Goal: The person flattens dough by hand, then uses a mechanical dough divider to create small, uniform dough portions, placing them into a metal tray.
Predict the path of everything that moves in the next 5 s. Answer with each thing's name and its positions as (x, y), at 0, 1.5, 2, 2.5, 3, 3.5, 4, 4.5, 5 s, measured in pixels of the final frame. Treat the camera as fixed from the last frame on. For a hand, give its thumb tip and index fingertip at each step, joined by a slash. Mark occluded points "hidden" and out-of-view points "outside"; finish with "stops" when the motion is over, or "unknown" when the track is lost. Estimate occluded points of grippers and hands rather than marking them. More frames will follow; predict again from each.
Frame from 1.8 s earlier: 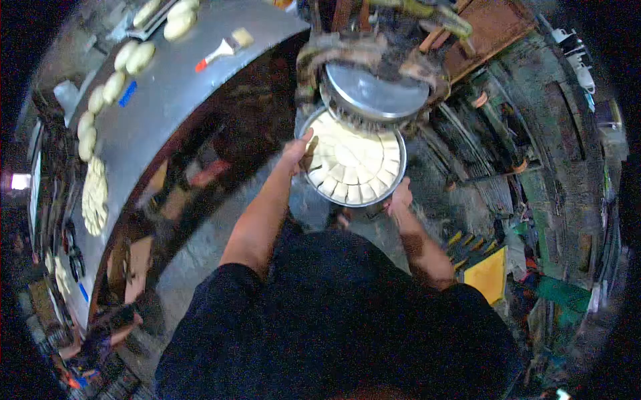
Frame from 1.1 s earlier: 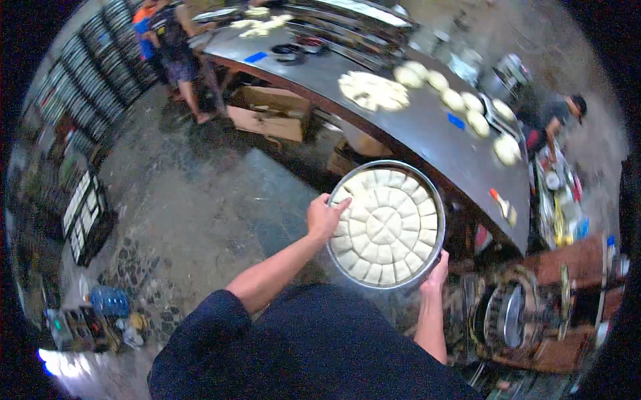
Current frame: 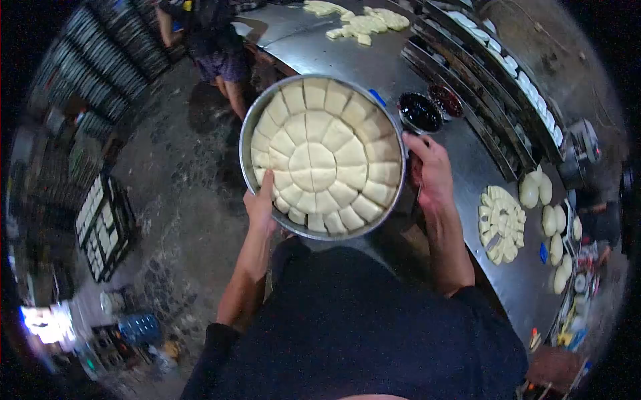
round metal pan with handle: (322, 157) (335, 48) (379, 28) (399, 21) (416, 86) (465, 291) (518, 313) (553, 291) (528, 277)
round of segmented dough: (320, 162) hidden (335, 55) (343, 48) (347, 50) (355, 59) stops
small dough piece: hidden hidden hidden hidden hidden hidden hidden (573, 277) (547, 277)
left hand: (271, 172)/(270, 171) (299, 22)/(309, 25) (308, 33)/(296, 30) (345, 48)/(350, 39) (350, 52)/(352, 45) (475, 231)/(477, 229) (526, 282)/(524, 279) (555, 277)/(554, 274) (541, 281)/(543, 270)
right hand: (408, 133)/(408, 141) (304, 31)/(311, 30) (377, 6)/(384, 10) (416, 11)/(419, 17) (430, 64)/(437, 78) (473, 318)/(466, 334) (533, 342)/(529, 353) (571, 315)/(569, 316) (544, 317)/(540, 324)

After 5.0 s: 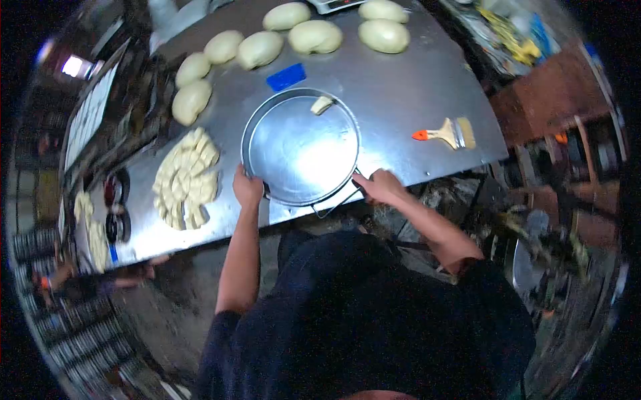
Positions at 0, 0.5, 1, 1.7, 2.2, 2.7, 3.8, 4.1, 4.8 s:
round metal pan with handle: (301, 147) (298, 157) (298, 157) (294, 160) (295, 153) (268, 159) (262, 159) stops
small dough piece: (322, 104) (332, 119) (174, 189) (134, 206) stops
brush with orange-tipped handle: (446, 133) (445, 137) (409, 153) (251, 142) (278, 178) (434, 115) (444, 115) stops
large dough portion: (384, 36) (384, 36) (384, 36) (384, 36) (384, 36) (384, 36) (390, 51) (367, 112) (354, 119)
left hand: (255, 177)/(242, 163) (329, 129)/(324, 106) (159, 209)/(153, 206) (229, 177)/(227, 176) (241, 169)/(235, 166) (220, 180)/(212, 178) (317, 97)/(301, 92) (370, 124)/(336, 113) (350, 100)/(336, 80)
right hand: (356, 180)/(371, 193) (437, 139)/(433, 129) (410, 154)/(408, 147) (235, 136)/(241, 135) (274, 183)/(274, 181) (412, 125)/(411, 124) (403, 20)/(389, 21) (385, 66)/(384, 45) (364, 116)/(366, 91)

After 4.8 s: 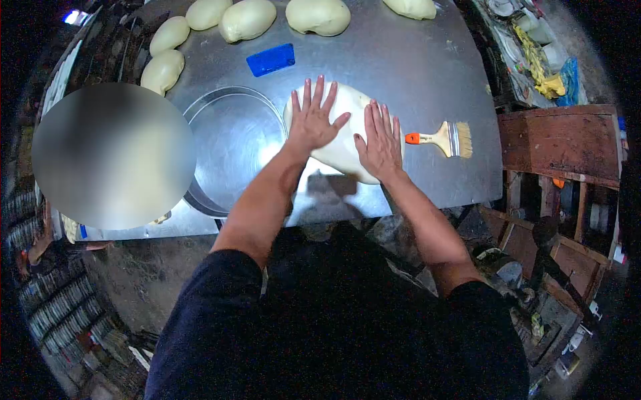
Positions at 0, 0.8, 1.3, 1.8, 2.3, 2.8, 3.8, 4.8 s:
large dough portion: (345, 130) (336, 150) (344, 130) (346, 134) (386, 218) (394, 179) (346, 125) (332, 252)
left hand: (344, 114)/(332, 82) (357, 208)/(358, 178) (347, 130)/(328, 95) (320, 100)/(297, 96) (384, 329)/(394, 297) (256, 223)/(337, 213) (348, 106)/(336, 78) (219, 319)/(266, 292)
right hand: (358, 138)/(368, 107) (309, 112)/(310, 74) (348, 126)/(359, 91) (328, 154)/(329, 118) (411, 270)/(393, 234) (412, 241)/(394, 197) (355, 104)/(362, 74) (324, 337)/(302, 311)

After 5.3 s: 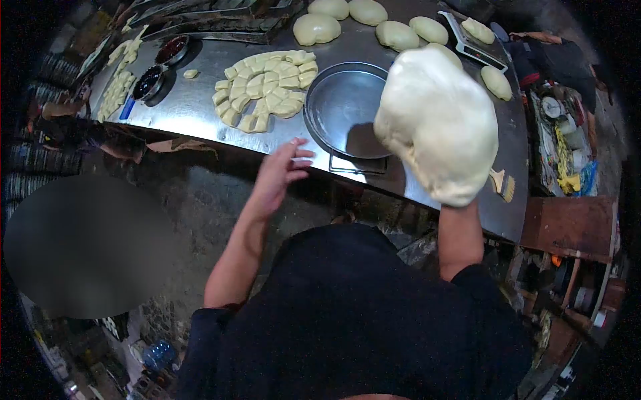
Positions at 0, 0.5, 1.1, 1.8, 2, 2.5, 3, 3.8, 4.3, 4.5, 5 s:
round metal pan with handle: (351, 110) (351, 110) (368, 128) (372, 122) (375, 134) (375, 134) (375, 134) (375, 134) (378, 122) (375, 136) (379, 131)
large dough portion: (438, 124) (356, 100) (371, 111) (377, 107) (385, 118) (390, 121) (427, 64) (396, 105) (387, 115) (386, 125) (389, 124)
left hand: (291, 140)/(306, 144) (354, 120)/(352, 97) (365, 102)/(362, 80) (385, 139)/(384, 109) (379, 94)/(371, 86) (396, 82)/(385, 77) outside/(421, 8) (393, 97)/(387, 74) (384, 91)/(379, 80) (381, 134)/(385, 112) (390, 160)/(392, 125)
right hand: (461, 121)/(451, 97) (368, 83)/(369, 73) (382, 106)/(397, 91) (388, 102)/(393, 85) (405, 94)/(413, 81) (406, 108)/(415, 102) (474, 48)/(471, 38) (396, 126)/(419, 114) (403, 116)/(406, 107) (393, 121)/(404, 104) (421, 143)/(424, 162)

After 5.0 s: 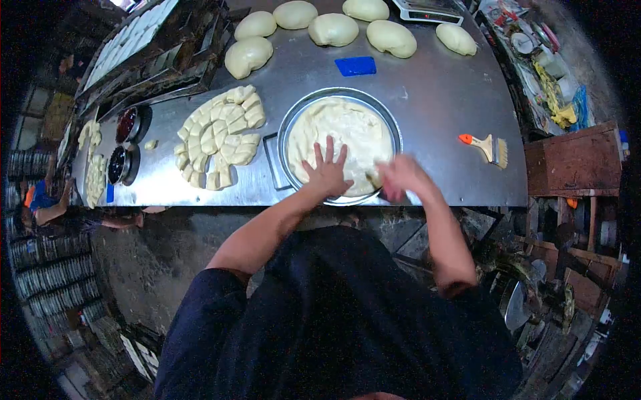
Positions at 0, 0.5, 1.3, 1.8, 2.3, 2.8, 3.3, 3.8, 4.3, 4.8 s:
round metal pan with handle: (339, 146) (362, 154) (443, 317) (493, 295) (498, 293) stops
large dough portion: (339, 146) (356, 165) (450, 330) (495, 303) hidden hidden hidden hidden hidden hidden
long dark metal lever: (585, 269) (585, 269) (585, 269) (585, 269) (585, 269) (560, 335) (523, 392) (530, 361) (531, 358) (493, 355)
left hand: (351, 185)/(344, 145) (273, 187)/(278, 191) (448, 314)/(442, 304) (567, 323)/(573, 317) (570, 307)/(577, 292) unknown
right hand: (374, 164)/(386, 181) (353, 212)/(341, 214) (445, 356)/(432, 360) (496, 327)/(487, 320) (576, 353)/(578, 348) unknown

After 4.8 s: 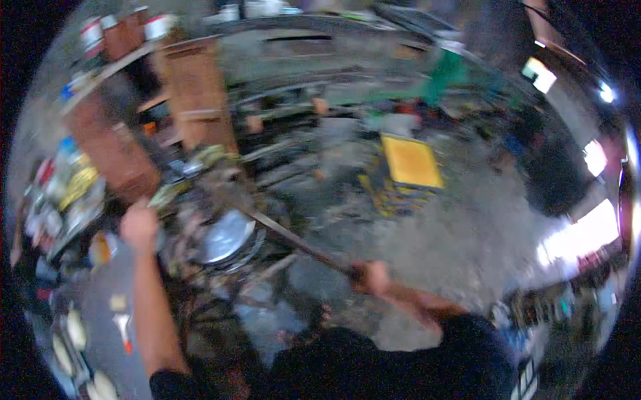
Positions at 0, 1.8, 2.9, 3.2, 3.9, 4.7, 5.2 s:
round metal pan with handle: (236, 254) hidden (286, 327) outside outside hidden hidden
large dough portion: hidden hidden (307, 354) outside hidden hidden hidden
long dark metal lever: (295, 240) hidden (100, 75) hidden hidden hidden hidden
dough divider head with green crossbar: (222, 230) hidden (213, 216) (213, 216) hidden hidden hidden

